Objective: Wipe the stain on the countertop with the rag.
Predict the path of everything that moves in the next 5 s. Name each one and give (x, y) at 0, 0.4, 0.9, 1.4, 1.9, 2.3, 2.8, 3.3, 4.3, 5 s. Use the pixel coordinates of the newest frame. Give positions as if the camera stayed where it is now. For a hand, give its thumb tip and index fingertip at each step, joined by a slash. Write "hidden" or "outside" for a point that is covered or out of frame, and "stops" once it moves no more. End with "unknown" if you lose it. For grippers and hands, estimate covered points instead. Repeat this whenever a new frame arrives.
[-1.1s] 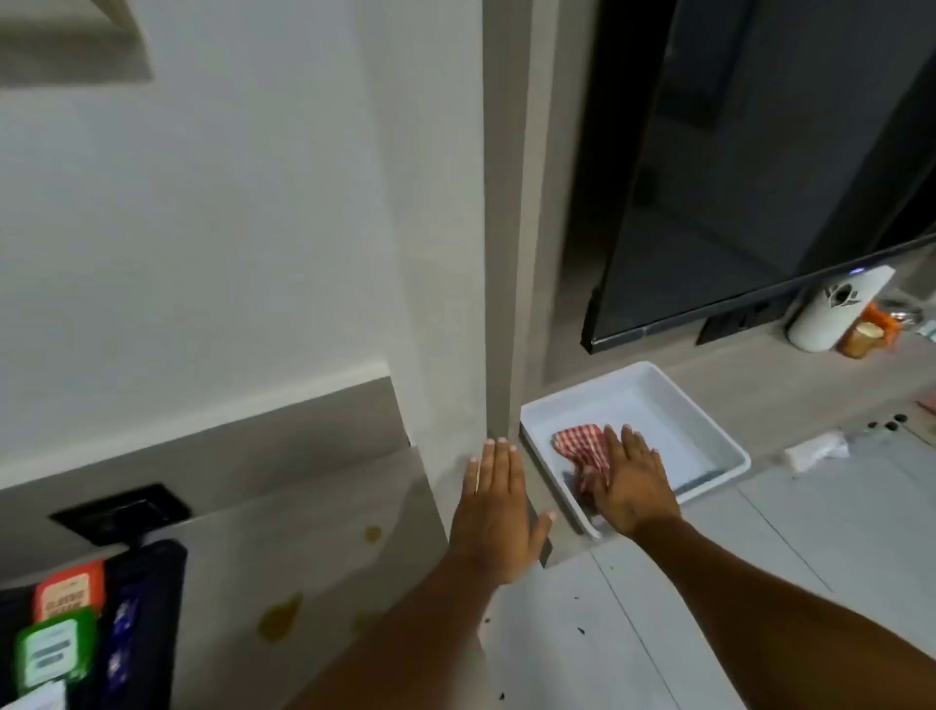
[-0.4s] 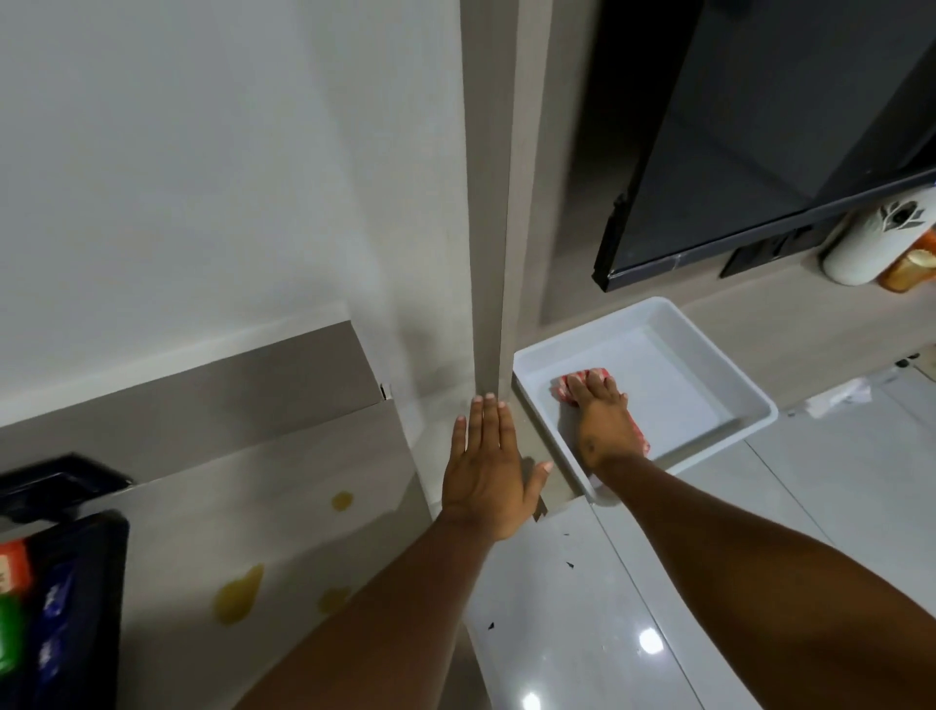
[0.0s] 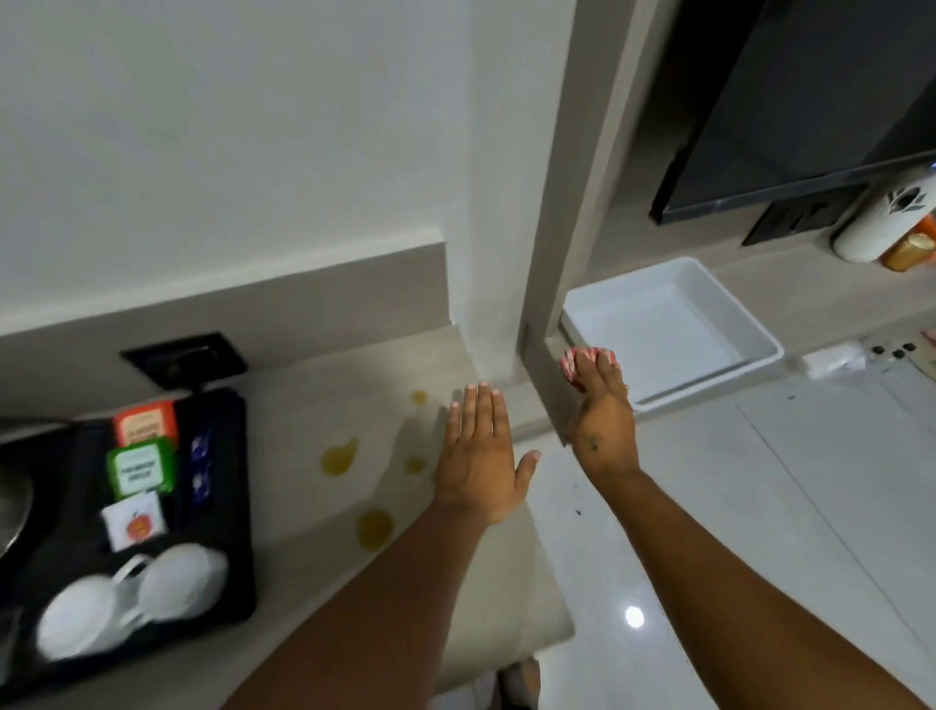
red and white checkered rag: (591, 375) (478, 590) (467, 461) (444, 379) (390, 381) (360, 409) (428, 487) (393, 555) (456, 512) (436, 427)
left hand: (535, 446)/(493, 389) (386, 643)/(324, 578) (369, 645)/(296, 575) (369, 643)/(299, 575) (370, 647)/(298, 573) (370, 647)/(296, 576) (367, 646)/(292, 576) (369, 650)/(294, 578) (359, 695)/(296, 596) (363, 684)/(305, 576)
right hand: (583, 418)/(580, 352) (461, 604)/(462, 549) (449, 463)/(455, 430) (436, 388)/(426, 371) (377, 386)/(371, 370) (361, 417)/(340, 398) (435, 508)/(402, 482) (400, 583)/(353, 551) (445, 527)/(426, 481) (426, 438)/(408, 409)

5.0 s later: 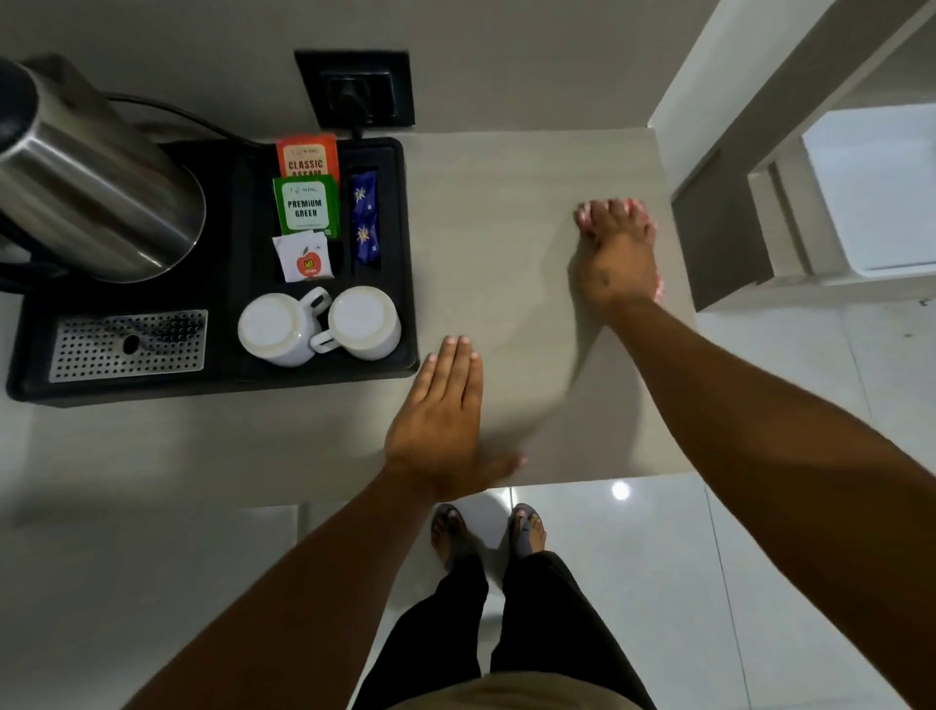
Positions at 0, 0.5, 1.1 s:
red and white checkered rag: (619, 240) (613, 254) (601, 341)
left hand: (526, 451)/(470, 351) (523, 445)/(471, 350) (545, 422)/(496, 329)
right hand: (605, 249)/(588, 213) (603, 264)/(594, 236) (573, 344)/(560, 317)

